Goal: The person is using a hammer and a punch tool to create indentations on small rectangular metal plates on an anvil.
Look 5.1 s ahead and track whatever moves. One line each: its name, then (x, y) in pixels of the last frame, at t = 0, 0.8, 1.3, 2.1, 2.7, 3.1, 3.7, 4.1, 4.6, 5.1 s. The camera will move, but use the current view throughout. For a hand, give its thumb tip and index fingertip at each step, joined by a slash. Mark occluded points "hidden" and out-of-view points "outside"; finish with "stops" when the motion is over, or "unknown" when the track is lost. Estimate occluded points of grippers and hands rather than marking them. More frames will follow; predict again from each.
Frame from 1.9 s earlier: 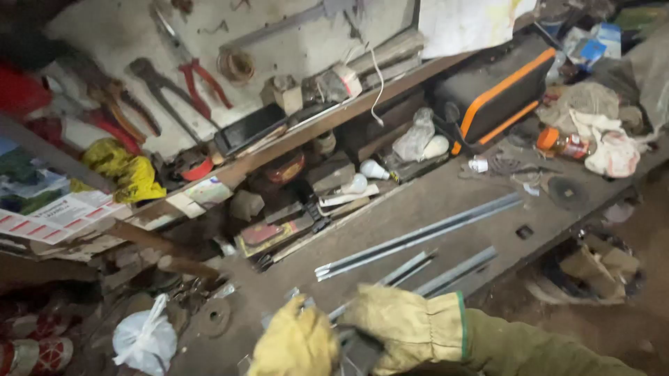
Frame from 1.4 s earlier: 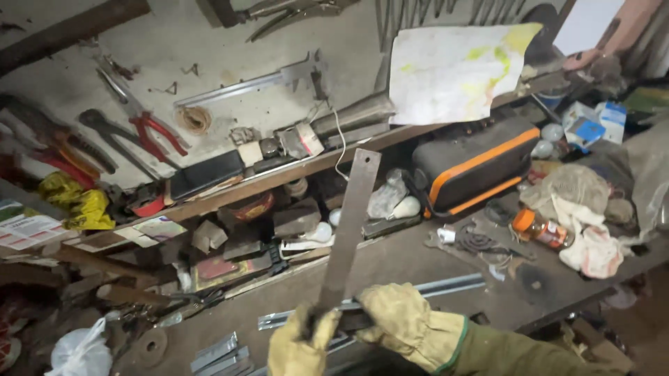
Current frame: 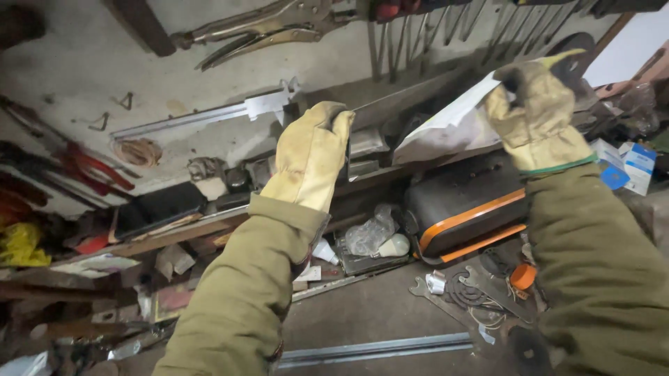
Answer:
metal try square with black handle: (402, 96) (418, 97) (403, 108) (405, 124) (402, 121) (397, 130) hidden hidden hidden hidden
stained white paper sheet: (455, 127) (441, 141) (442, 142) (444, 122) (449, 135) (445, 113) hidden hidden hidden hidden
left hand: (348, 113)/(343, 106) (403, 100)/(393, 84) (393, 157)/(378, 141) (406, 194)/(377, 172) (409, 183)/(389, 174) (388, 239)/(368, 230) outside outside outside outside
right hand: (487, 88)/(494, 75) (480, 93)/(482, 78) (469, 95)/(478, 83) (496, 72)/(508, 60) (492, 139)/(519, 108) (479, 129)/(502, 82) (347, 340)/(349, 321) outside outside outside

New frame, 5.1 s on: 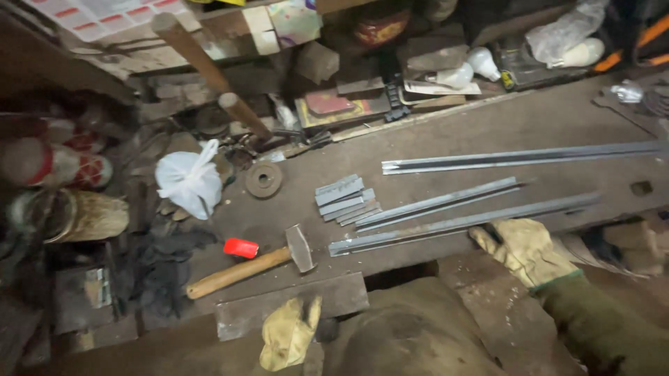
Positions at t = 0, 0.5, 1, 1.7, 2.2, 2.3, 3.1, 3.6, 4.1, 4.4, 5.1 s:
left hand: (305, 311)/(290, 303) (316, 304)/(296, 311) (316, 298)/(299, 307) (313, 301)/(299, 305) (318, 299)/(302, 311) (316, 297)/(300, 309) (314, 330)/(309, 307) (284, 346)/(306, 314) (282, 349)/(290, 326) (295, 347)/(305, 317) (282, 352)/(295, 328)
right hand: (477, 233)/(478, 223) (473, 232)/(490, 232) (474, 231)/(483, 224) (475, 231)/(477, 219) (474, 231)/(487, 227) (473, 232)/(487, 228) (473, 231)/(489, 233) (472, 231)/(476, 225) (471, 230)/(477, 224) (472, 231)/(477, 223) (475, 230)/(488, 224)

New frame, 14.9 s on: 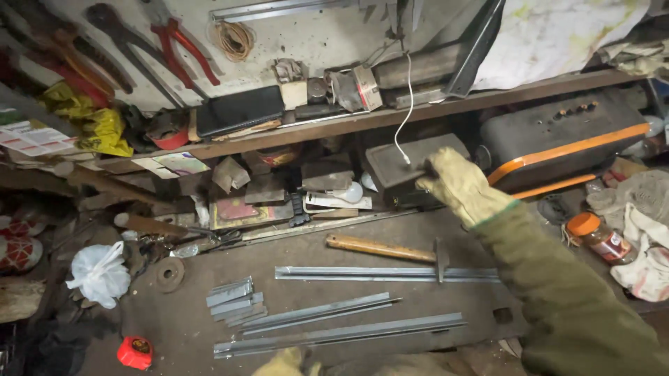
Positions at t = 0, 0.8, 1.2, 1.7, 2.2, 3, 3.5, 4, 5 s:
wooden box with sliding lid: (416, 167) (369, 314) (372, 319) (384, 323) (380, 315) (397, 313) (370, 323) (352, 333) (382, 153)
thin steel punch: hidden hidden hidden hidden hidden hidden (311, 288) (301, 299) (273, 322)
left hand: outside/(302, 367) (342, 362)/(320, 297) (337, 375)/(323, 307) (328, 375)/(325, 303) (351, 363)/(333, 345) (381, 329)/(365, 314) (297, 321)/(287, 305) (284, 351)/(283, 316) outside/(250, 375)
right hand: (419, 183)/(424, 168) (391, 340)/(403, 321) (414, 313)/(433, 292) (485, 320)/(477, 313) (489, 322)/(482, 315) (503, 320)/(496, 314) (433, 337)/(462, 303) (366, 367)/(345, 302) (384, 162)/(397, 154)

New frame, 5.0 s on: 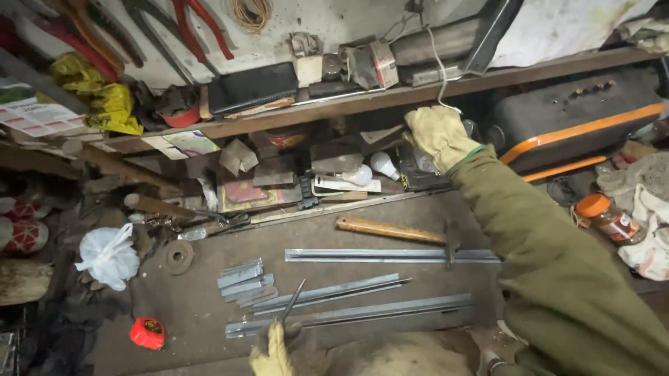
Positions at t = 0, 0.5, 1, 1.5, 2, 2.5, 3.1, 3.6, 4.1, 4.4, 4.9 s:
thin steel punch: (294, 300) (299, 349) hidden hidden hidden (280, 346) (301, 303) (338, 249) (415, 305) (419, 310) (384, 329)
small rectangular metal plate: (239, 269) (239, 269) (239, 269) (239, 269) (239, 269) (239, 269) (239, 269) (242, 266) (244, 263) (245, 259) (184, 322)
yellow leather work glove: hidden hidden hidden hidden (270, 243) (244, 228) stops
yellow leather work glove: hidden hidden hidden hidden hidden hidden hidden (244, 278) (235, 207) stops
left hand: (276, 357)/(274, 350) (271, 350)/(270, 344) (284, 329)/(300, 326) (265, 307)/(264, 307) (162, 260)/(163, 269) (235, 314)/(274, 304) outside/(260, 353) (201, 320)/(221, 297) (242, 278)/(235, 267) (235, 265)/(233, 262) (195, 321)/(192, 311)
right hand: (405, 136)/(418, 128) (422, 135)/(432, 131) (344, 333)/(328, 315) outside/(227, 367) (287, 323)/(262, 295) (282, 301)/(267, 310) (281, 297)/(295, 301) (319, 236)/(318, 239) (402, 298)/(399, 295) (404, 307)/(405, 299) (369, 327)/(373, 320)

